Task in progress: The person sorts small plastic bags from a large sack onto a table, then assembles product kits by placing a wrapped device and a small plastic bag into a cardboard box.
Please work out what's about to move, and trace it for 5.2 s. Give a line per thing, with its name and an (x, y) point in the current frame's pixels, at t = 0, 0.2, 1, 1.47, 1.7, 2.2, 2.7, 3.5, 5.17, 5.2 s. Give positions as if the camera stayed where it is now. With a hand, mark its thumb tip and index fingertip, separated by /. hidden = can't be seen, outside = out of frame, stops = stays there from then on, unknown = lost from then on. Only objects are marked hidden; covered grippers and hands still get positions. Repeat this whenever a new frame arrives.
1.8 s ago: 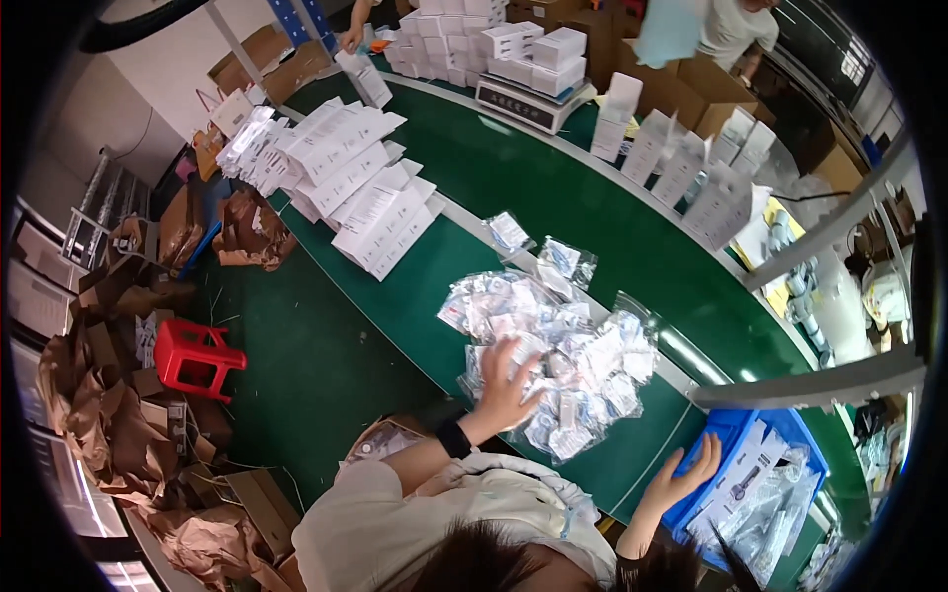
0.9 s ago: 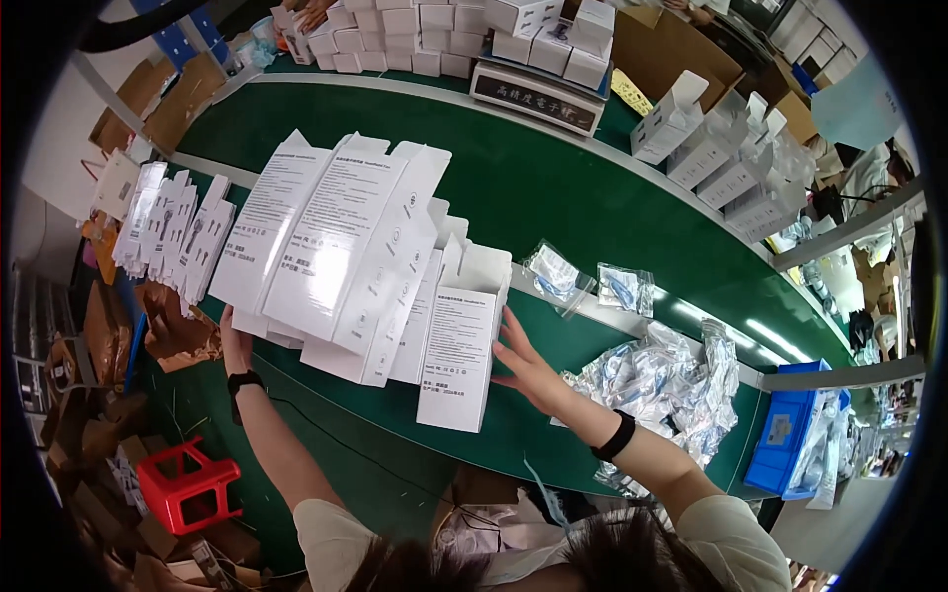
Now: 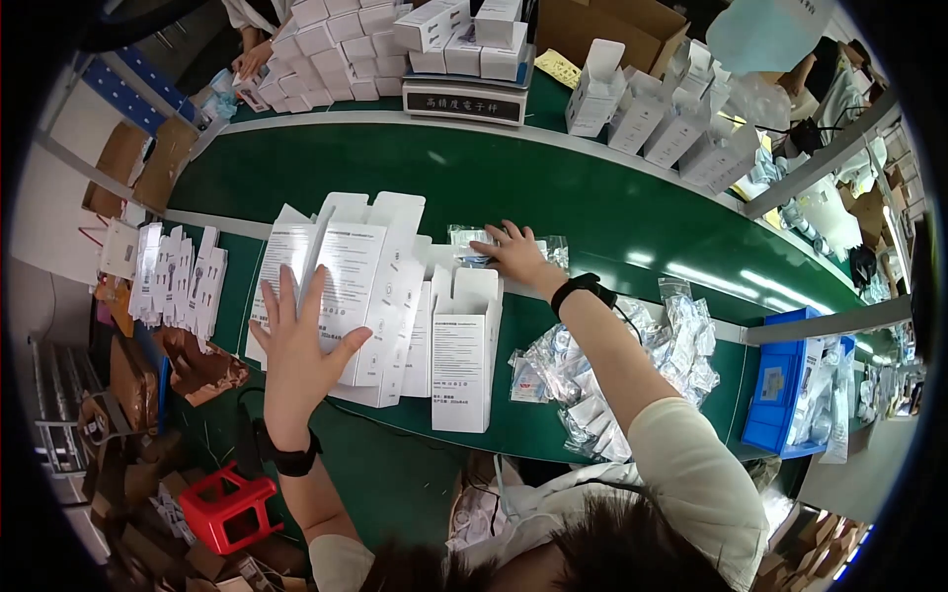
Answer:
white product box: (355, 289) (347, 290) (681, 366) (737, 390) (735, 383) (741, 372) (730, 389) (679, 393) (782, 365) (782, 364)
bubble-wrapped device: (845, 418) (845, 418) (845, 418) (845, 418) (829, 418) (847, 424) (811, 373) (708, 403) hidden hidden
small plastic accessory bag: (545, 255) (563, 271) (608, 271) (634, 271) (634, 271) (634, 271) (634, 271) (605, 255) (761, 371) (761, 371)
small plastic accessory bag: (472, 244) (520, 258) hidden hidden hidden hidden hidden hidden hidden hidden
left hand: (350, 329)/(307, 270) (348, 338)/(313, 280) (656, 443)/(672, 371) (718, 435)/(755, 381) (730, 423)/(744, 369) (724, 406)/(737, 360) (721, 404)/(721, 371) (684, 426)/(670, 420) (758, 364)/(757, 359) (757, 363)/(756, 358)
right hand: (494, 269)/(480, 246) (542, 277)/(528, 263) (679, 442)/(699, 349) (826, 411)/(838, 401) (820, 407)/(833, 396) (865, 425)/(881, 421) (834, 368)/(835, 356) (626, 266)/(621, 249) (785, 388)/(790, 384) (781, 387)/(787, 384)

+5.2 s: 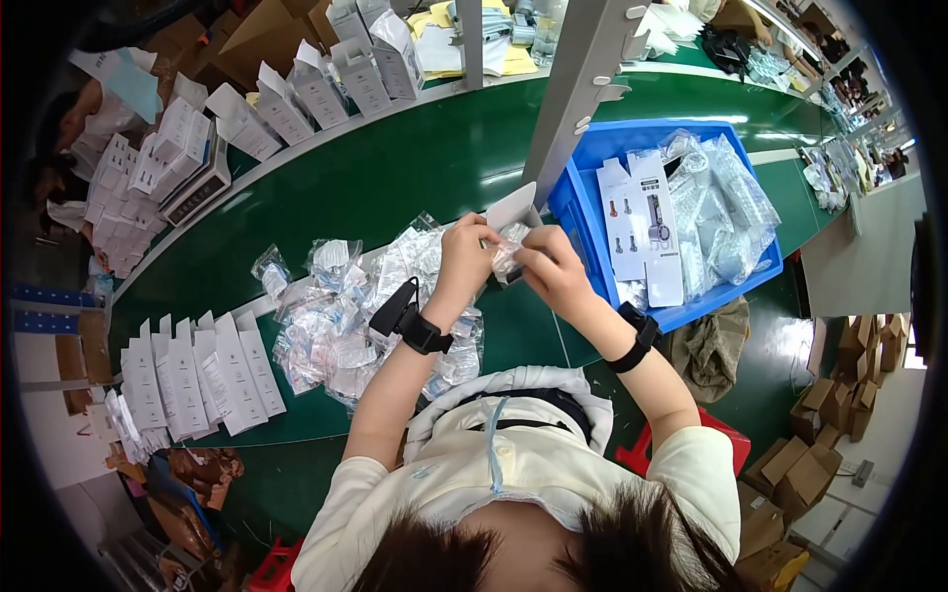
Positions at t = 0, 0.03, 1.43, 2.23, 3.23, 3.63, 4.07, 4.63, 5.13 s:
white product box: (512, 234) (512, 233) (360, 206) (235, 192) stops
white product box: hidden hidden hidden hidden (342, 343) (468, 286) (503, 235) (467, 256) (477, 256)
bubble-wrapped device: (744, 185) (744, 185) (744, 185) (744, 185) (744, 185) (735, 183) (717, 179) (547, 262) (522, 253)
small plastic accessory bag: (508, 255) (508, 254) (406, 188) (270, 171) hidden hidden hidden hidden hidden
left hand: (505, 247)/(498, 242) (505, 246)/(497, 241) (280, 229)/(260, 214) (304, 286)/(293, 270) (372, 380)/(318, 291) (470, 335)/(449, 268) (503, 285)/(470, 242) (516, 273)/(468, 248) (520, 285)/(474, 260)
right hand: (542, 260)/(537, 253) (536, 262)/(530, 256) (396, 244)/(401, 193) (317, 202)/(326, 157) (406, 373)/(406, 280) (735, 192)/(742, 172) (715, 207)/(732, 166) (559, 255)/(579, 244) (513, 256)/(538, 240)

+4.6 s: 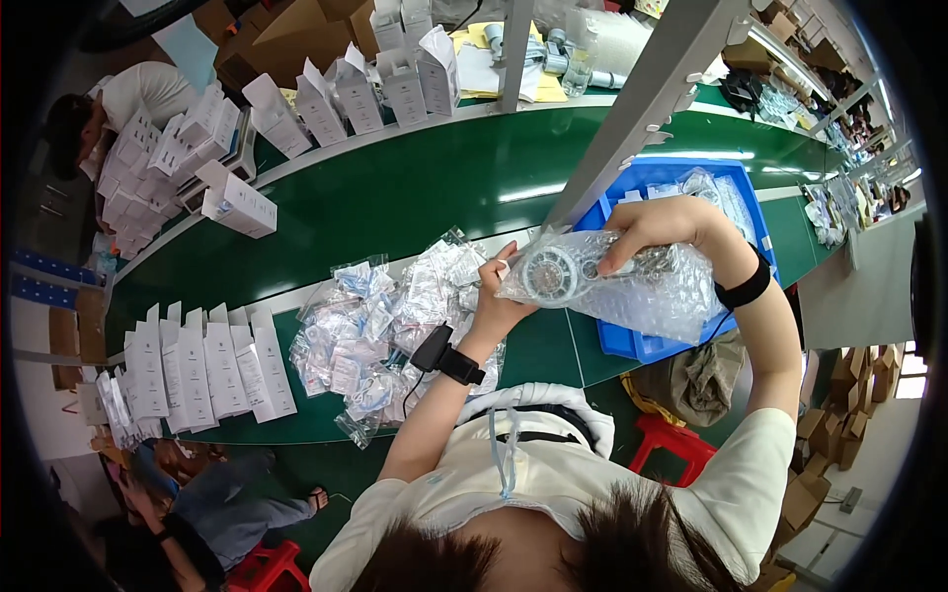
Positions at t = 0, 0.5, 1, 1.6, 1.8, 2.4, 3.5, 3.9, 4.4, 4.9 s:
white product box: (511, 269) (518, 271) (472, 253) (463, 246) (544, 257) (550, 266) (400, 157) (347, 170) stops
white product box: hidden hidden hidden hidden hidden hidden (169, 355) (240, 336) (515, 293) (500, 288)
bubble-wrapped device: (607, 278) (573, 269) (465, 257) (455, 244) (541, 260) (547, 270) hidden hidden hidden hidden
small plastic accessory bag: hidden hidden (533, 221) (537, 237) (615, 260) (541, 295) (402, 159) (348, 161) hidden hidden
left hand: (545, 290)/(504, 263) (547, 302)/(507, 275) (502, 293)/(447, 271) (478, 292)/(428, 259) (536, 300)/(531, 277) (529, 275)/(525, 272) (205, 354)/(164, 345) (262, 376)/(211, 343) (509, 354)/(490, 270) (506, 339)/(478, 272)
right hand: (601, 275)/(614, 267) (552, 273)/(572, 260) (528, 220)/(524, 206) (539, 254)/(551, 231) (618, 261)/(650, 235) (545, 301)/(551, 281) (402, 195)/(420, 158) (365, 250)/(402, 194) (636, 260)/(638, 230) (717, 215)/(728, 200)

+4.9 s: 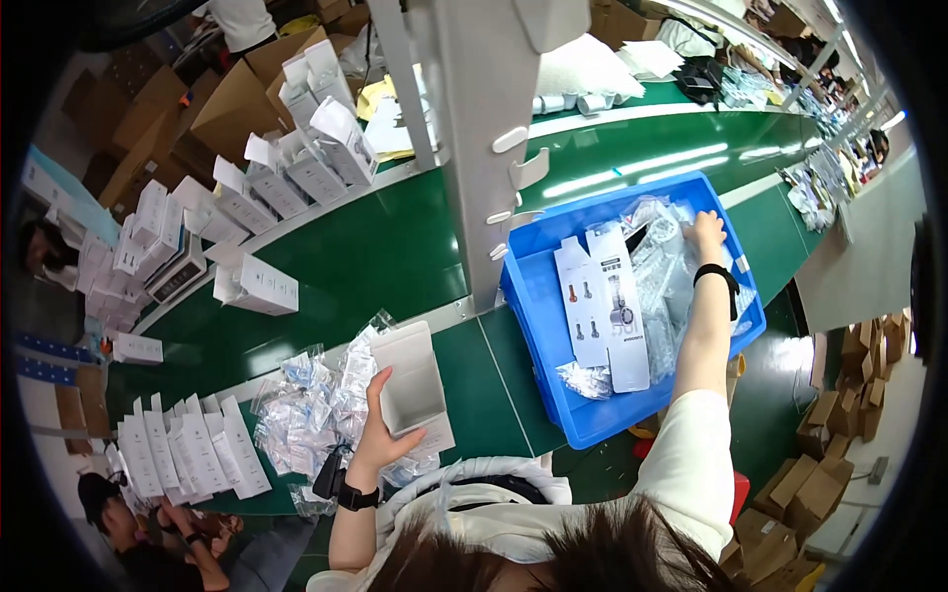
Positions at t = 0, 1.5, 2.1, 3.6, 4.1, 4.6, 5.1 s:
white product box: (410, 385) (282, 402) (380, 397) (303, 417) (268, 265) (235, 289) (235, 289)
white product box: hidden hidden hidden hidden (149, 453) (373, 381) (391, 385)
bubble-wrapped device: (711, 259) (309, 398) (405, 393) hidden hidden hidden hidden
small plastic accessory bag: hidden hidden (474, 307) (364, 383) (294, 250) hidden hidden
left hand: (427, 432)/(389, 369) (332, 426)/(275, 414) (423, 421)/(390, 387) (320, 396)/(313, 388) (166, 479)/(133, 469) (367, 472)/(312, 416) (405, 444)/(358, 381)
right hand: (687, 235)/(699, 214) (397, 335)/(386, 320) (490, 317)/(497, 300) (385, 426)/(370, 351) (295, 280)/(307, 221) (341, 457)/(376, 376) (680, 248)/(690, 219)

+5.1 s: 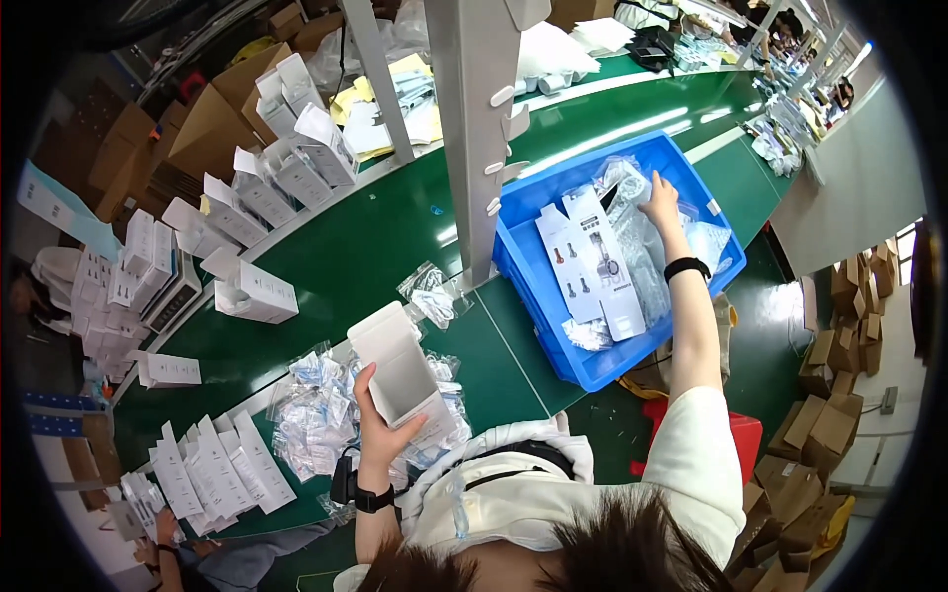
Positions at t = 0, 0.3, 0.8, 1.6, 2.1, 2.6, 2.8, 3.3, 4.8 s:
white product box: (400, 373) (404, 387) (398, 368) (377, 365) (384, 355) (396, 364) (398, 358) (386, 348) (282, 267)
bubble-wrapped device: (644, 252) (644, 252) (642, 245) (330, 403) (350, 378) (342, 393) (340, 395) hidden hidden
small plastic accessory bag: (434, 295) (434, 295) (434, 295) (434, 295) (434, 295) (448, 278) (421, 314) (395, 377) (273, 264)
left hand: (426, 420)/(371, 366) (428, 423)/(376, 370) (418, 413)/(368, 376) (393, 418)/(337, 409) (382, 400)/(334, 396) (353, 414)/(329, 400) (345, 411)/(333, 399) (329, 403)/(323, 404) (448, 442)/(396, 364)
right hand: (649, 200)/(653, 173) (622, 221)/(612, 205) (639, 214)/(633, 195) (367, 385)/(357, 345) (376, 359)/(365, 337) (438, 303)/(430, 269) (394, 351)/(387, 316) (374, 427)/(352, 416) (503, 360)/(495, 318)

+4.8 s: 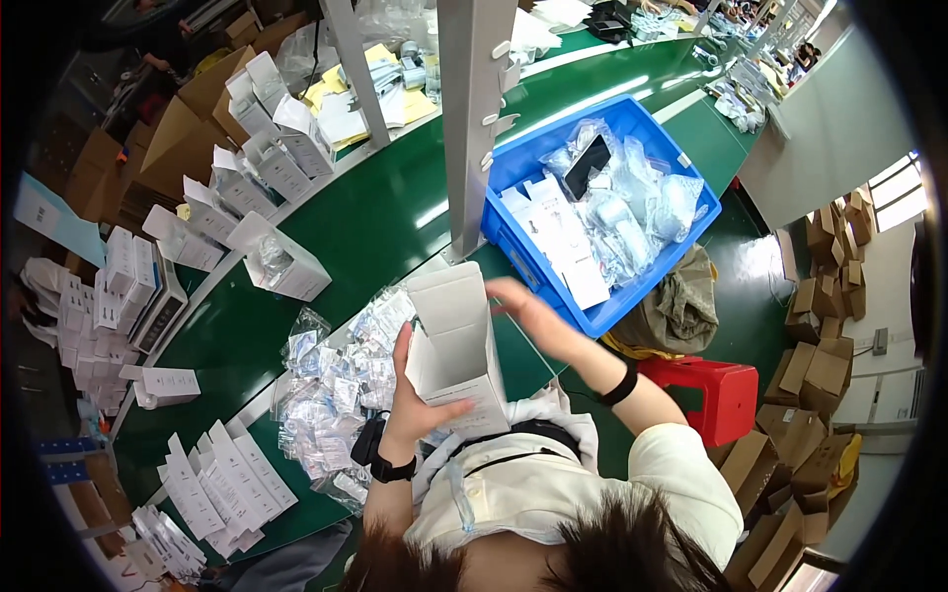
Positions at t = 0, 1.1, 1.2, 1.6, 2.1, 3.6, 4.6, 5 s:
white product box: (456, 348) (370, 353) (370, 355) (358, 406) (319, 400) (349, 400) (276, 290) (257, 263)
white product box: hidden hidden hidden hidden (244, 474) (244, 474) (244, 474) (256, 448)
bubble-wrapped device: (619, 232) (511, 262) (479, 295) (400, 355) (329, 393) hidden hidden hidden
small plastic accessory bag: hidden hidden hidden hidden hidden (345, 421) (269, 290) (253, 263)
left hand: (468, 402)/(406, 329) (403, 391)/(350, 375) (404, 392)/(350, 376) (402, 402)/(358, 403) (363, 426)/(312, 437) (344, 416)/(340, 414) (260, 490)/(221, 490) (287, 469)/(234, 478)
right hand: (511, 313)/(495, 276) (551, 297)/(532, 254) (519, 332)/(485, 287) (384, 361)/(397, 357) (315, 316)/(310, 305) (369, 418)/(349, 416) (286, 318)/(280, 237) (283, 304)/(291, 230)

